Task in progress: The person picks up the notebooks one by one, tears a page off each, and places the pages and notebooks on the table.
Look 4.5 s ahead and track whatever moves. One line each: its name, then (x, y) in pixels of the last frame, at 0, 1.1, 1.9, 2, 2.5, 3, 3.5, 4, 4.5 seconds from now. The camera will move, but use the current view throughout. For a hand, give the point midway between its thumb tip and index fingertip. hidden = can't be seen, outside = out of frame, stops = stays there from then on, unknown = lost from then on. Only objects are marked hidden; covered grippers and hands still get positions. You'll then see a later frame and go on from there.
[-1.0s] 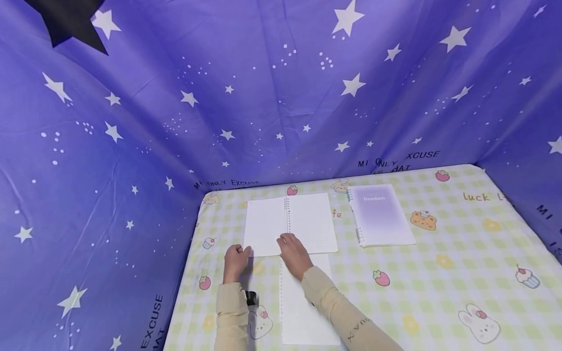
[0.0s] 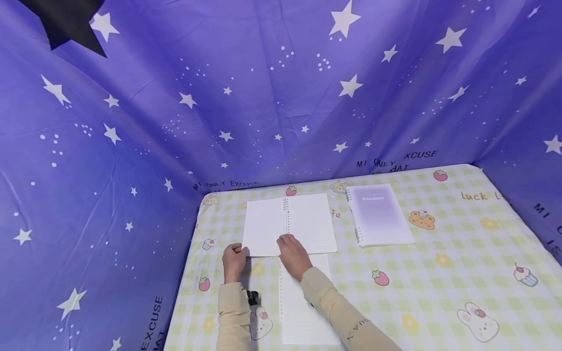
blue spiral notebook with white lettering: (289, 225) (290, 223) (292, 223) (293, 223) (297, 222) (301, 221) (304, 221) stops
left hand: (250, 247) (253, 234) (264, 228) (267, 227) (276, 226) (283, 226) (291, 234) (297, 236) (302, 238)
right hand: (286, 249) (281, 244) (281, 242) (282, 240) (280, 234) (283, 229) (292, 227) (304, 224) (315, 224)

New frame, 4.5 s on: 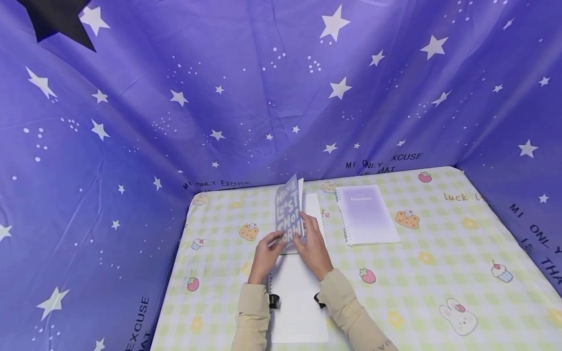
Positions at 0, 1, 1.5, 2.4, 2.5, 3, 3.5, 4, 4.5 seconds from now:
left hand: (292, 237) (299, 242) (300, 246) (296, 246) (296, 245) (302, 239) (321, 236) (345, 238) (366, 241)
right hand: (305, 223) (322, 228) (325, 233) (326, 236) (326, 237) (327, 233) (343, 227) (365, 227) (387, 229)

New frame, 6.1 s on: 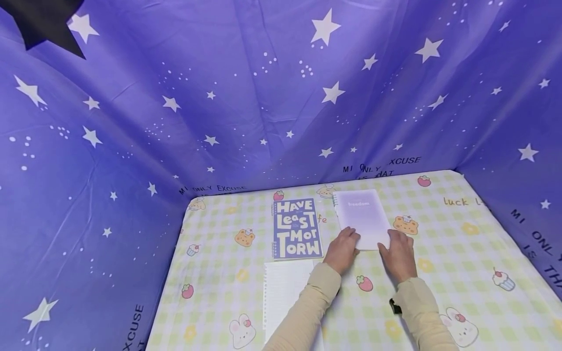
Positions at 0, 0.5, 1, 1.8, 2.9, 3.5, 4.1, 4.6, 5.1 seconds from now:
left hand: (367, 244) (367, 242) (366, 240) (366, 241) (366, 241) (365, 240) (362, 233) (356, 229) (349, 227)
right hand: (394, 239) (395, 238) (397, 235) (399, 237) (402, 228) (391, 226) (371, 218) (358, 217) (346, 218)

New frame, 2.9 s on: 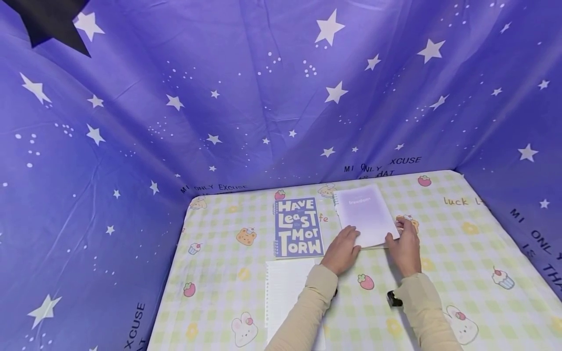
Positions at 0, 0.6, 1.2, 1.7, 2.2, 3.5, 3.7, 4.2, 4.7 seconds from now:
lavender gradient spiral notebook: (365, 216) (363, 213) (358, 213) (360, 215) (358, 216) (347, 216) (346, 217) (342, 217) (341, 218)
left hand: (368, 240) (366, 239) (363, 232) (357, 228) (350, 226) (328, 225) (324, 227) (314, 229) (308, 233)
right hand: (403, 227) (393, 225) (372, 217) (359, 216) (348, 217) (332, 223) (330, 225) (326, 234) (323, 239)

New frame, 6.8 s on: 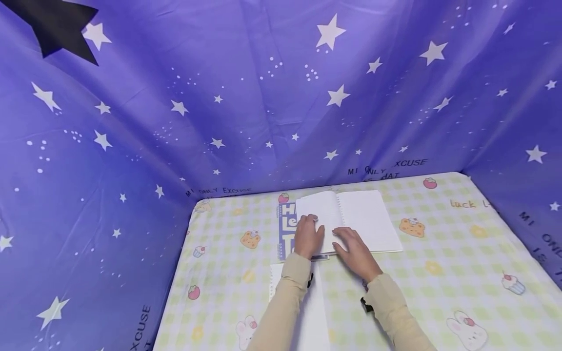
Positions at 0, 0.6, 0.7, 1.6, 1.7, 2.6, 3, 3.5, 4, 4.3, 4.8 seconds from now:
white notebook page: hidden hidden hidden hidden hidden (323, 225) (328, 226) (334, 227) (337, 229) (339, 229) (340, 234)
left hand: (327, 222) (340, 209) (339, 206) (333, 202) (333, 203) (316, 203) (330, 205) (340, 215) (346, 220) (354, 230) (359, 239)
right hand: (341, 239) (347, 250) (346, 254) (352, 251) stops

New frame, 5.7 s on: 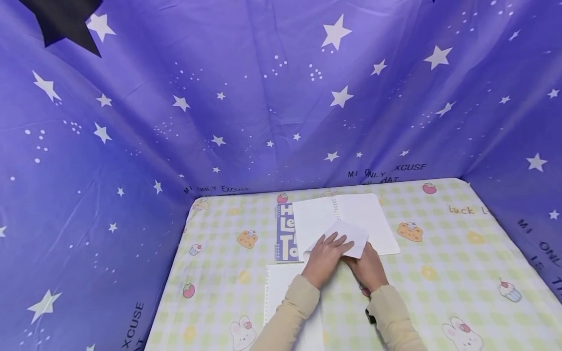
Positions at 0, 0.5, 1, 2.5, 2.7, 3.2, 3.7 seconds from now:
white notebook page: (341, 240) (342, 247) (345, 256) (352, 292) (353, 299) (352, 285) (345, 271)
left hand: (355, 247) (353, 255) (354, 269) (365, 311) (363, 312) (352, 285) (339, 262)
right hand: (353, 248) (366, 248) (362, 250) (362, 248) (360, 249) (366, 250) (373, 247)

